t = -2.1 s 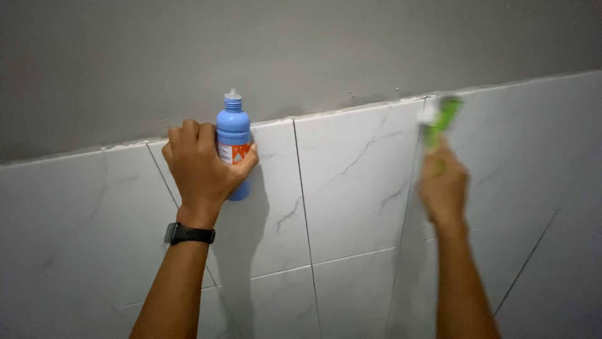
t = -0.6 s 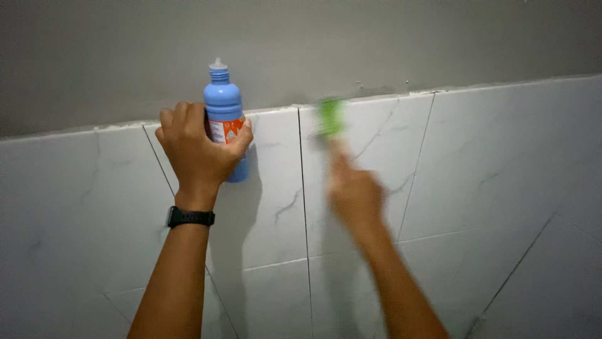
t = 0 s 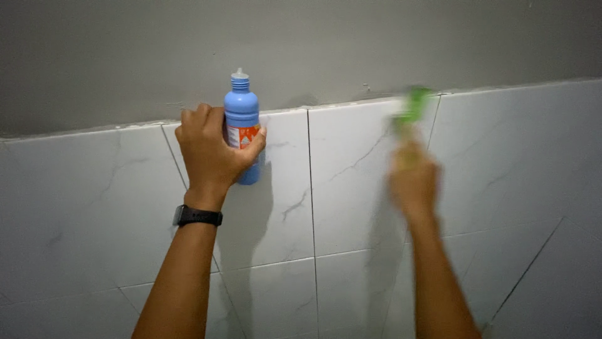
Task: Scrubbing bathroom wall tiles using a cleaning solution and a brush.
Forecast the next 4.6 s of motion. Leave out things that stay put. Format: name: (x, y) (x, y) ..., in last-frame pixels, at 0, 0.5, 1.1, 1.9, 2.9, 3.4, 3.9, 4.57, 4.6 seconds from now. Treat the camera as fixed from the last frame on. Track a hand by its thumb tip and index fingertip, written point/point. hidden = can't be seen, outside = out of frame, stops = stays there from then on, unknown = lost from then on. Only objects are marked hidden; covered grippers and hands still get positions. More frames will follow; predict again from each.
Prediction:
green scrub brush: (406, 126) (455, 121) (400, 135) (443, 145) (338, 147) (452, 134) (412, 136) (430, 142) (444, 143)
left hand: (264, 135)/(231, 122) (260, 137)/(228, 129) (263, 133)/(232, 135) stops
right hand: (398, 149)/(411, 130) (449, 143)/(457, 129) (401, 160)/(403, 146) (433, 165)/(441, 147) (346, 178)/(348, 160) (438, 160)/(442, 150) (406, 162)/(411, 152) (422, 165)/(429, 144) (437, 164)/(444, 145)

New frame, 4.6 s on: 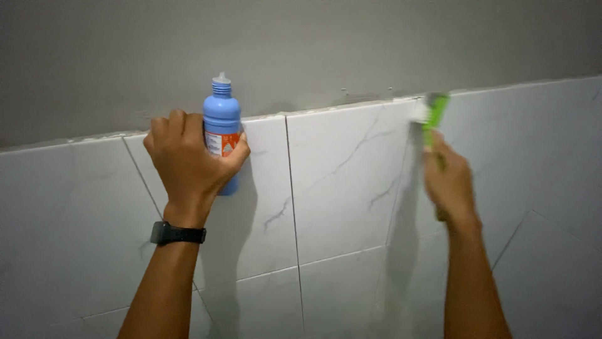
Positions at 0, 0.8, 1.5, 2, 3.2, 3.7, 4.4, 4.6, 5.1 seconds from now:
green scrub brush: (430, 130) (454, 152) (438, 160) (357, 175) (333, 217) (312, 117) (313, 117) (316, 187) (330, 122)
left hand: (246, 141)/(210, 128) (246, 132)/(209, 133) (244, 131)/(210, 134) (244, 125)/(210, 125) (248, 132)/(213, 123) (249, 137)/(214, 129) stops
right hand: (424, 152)/(430, 133) (445, 175)/(457, 156) (429, 184)/(440, 166) (357, 203)/(363, 181) (335, 244)/(345, 218) (319, 157)/(318, 128) (314, 152)/(315, 123) (317, 217)/(322, 190) (330, 157)/(333, 127)

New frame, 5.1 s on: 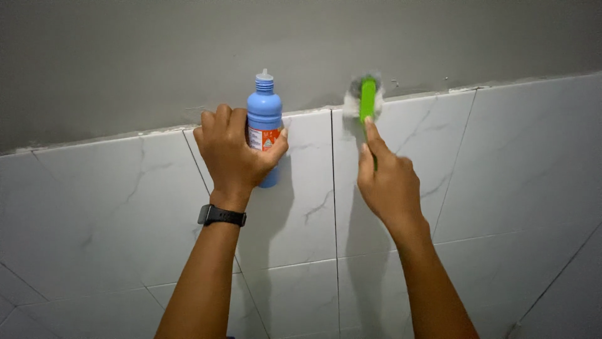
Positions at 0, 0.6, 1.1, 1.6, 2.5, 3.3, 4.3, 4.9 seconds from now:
blue cleaning solution bottle: (264, 129) (257, 129) (253, 132) (257, 127) (276, 133) (279, 134) stops
green scrub brush: (367, 116) (372, 118) (371, 196) (364, 213) (396, 198) (431, 156) (426, 188) (435, 138)
left hand: (284, 132)/(252, 127) (273, 135)/(241, 123) (270, 140)/(235, 123) (276, 131)/(242, 116) (292, 134)/(261, 120) (296, 136)/(264, 124) (292, 136)/(260, 128) (298, 136)/(264, 130)
right hand: (366, 152)/(370, 121) (371, 154)/(374, 127) (372, 223)/(379, 199) (366, 242)/(370, 214) (400, 225)/(403, 198) (432, 180)/(436, 156) (428, 215)/(435, 191) (438, 172)/(443, 141)

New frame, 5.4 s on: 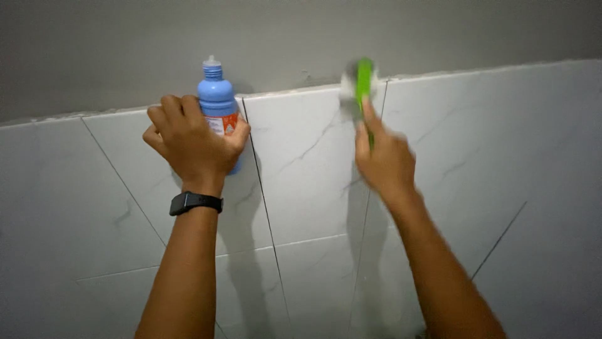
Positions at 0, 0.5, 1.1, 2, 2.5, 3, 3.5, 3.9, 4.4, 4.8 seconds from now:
green scrub brush: (363, 97) (345, 206) (333, 218) (309, 144) (302, 223) (287, 155) (261, 111) (274, 216) (286, 104) (296, 110)
left hand: (238, 118)/(201, 108) (240, 118)/(200, 104) (240, 119)/(202, 106) (238, 120)/(201, 103) (238, 123)/(200, 107) (238, 124)/(200, 103) (233, 126)/(200, 103) stops
right hand: (361, 130)/(369, 100) (347, 236)/(353, 213) (332, 247)/(339, 222) (312, 174)/(319, 146) (301, 251)/(309, 225) (288, 185)/(295, 154) (262, 148)/(267, 116) (275, 243)/(281, 217) (288, 131)/(296, 109) (298, 133)/(299, 144)

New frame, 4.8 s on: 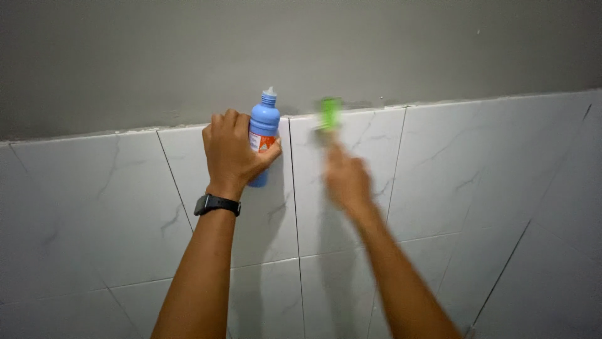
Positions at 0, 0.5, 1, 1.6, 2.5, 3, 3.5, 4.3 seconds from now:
blue cleaning solution bottle: (263, 136) (254, 136) (253, 136) (254, 137) (244, 141) (247, 146) (268, 188) (261, 275)
green scrub brush: (330, 129) (410, 131) (388, 134) (338, 148) (416, 157) (371, 177) (321, 164) (310, 193)
left hand: (279, 142)/(253, 126) (270, 142)/(241, 127) (271, 140)/(242, 126) (268, 140)/(241, 131) (261, 145)/(232, 134) (263, 147)/(235, 139) (284, 189)/(259, 166) (274, 279)/(263, 265)
right hand: (332, 149)/(330, 159) (404, 151)/(407, 139) (387, 160)/(394, 138) (341, 173)/(343, 153) (411, 177)/(419, 159) (369, 202)/(373, 189) (322, 191)/(327, 167) (311, 219)/(318, 194)

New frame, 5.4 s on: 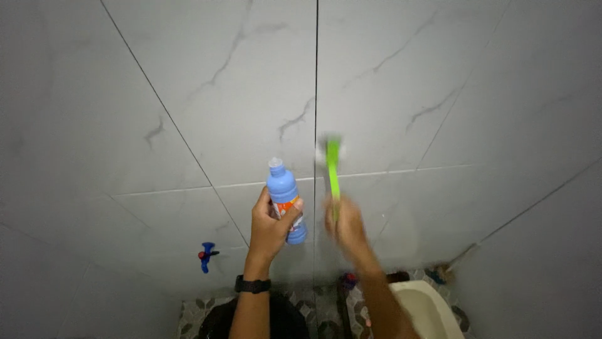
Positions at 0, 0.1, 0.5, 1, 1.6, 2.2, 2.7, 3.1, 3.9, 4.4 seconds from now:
blue cleaning solution bottle: (285, 201) (287, 202) (286, 199) (279, 212) (283, 213) (292, 215) (302, 214) (305, 215) (282, 215) (283, 211)
green scrub brush: (333, 171) (340, 116) (325, 199) (330, 148) (328, 115) (363, 96) (365, 141) (350, 206) (314, 206) (322, 162)
left hand: (301, 202)/(291, 191) (302, 202)/(294, 191) (300, 202)/(291, 187) (293, 214)/(286, 204) (299, 215)/(291, 204) (307, 217)/(298, 207) (317, 217)/(308, 207) (320, 221)/(310, 210) (297, 218)/(288, 206) (298, 212)/(289, 198)
right hand: (339, 197)/(328, 208) (347, 149)/(331, 162) (328, 221)/(323, 233) (334, 178)/(325, 194) (335, 146)/(325, 167) (366, 125)/(354, 153) (368, 168)/(356, 184) (355, 221)/(350, 237) (319, 230)/(321, 214) (321, 192)/(330, 169)

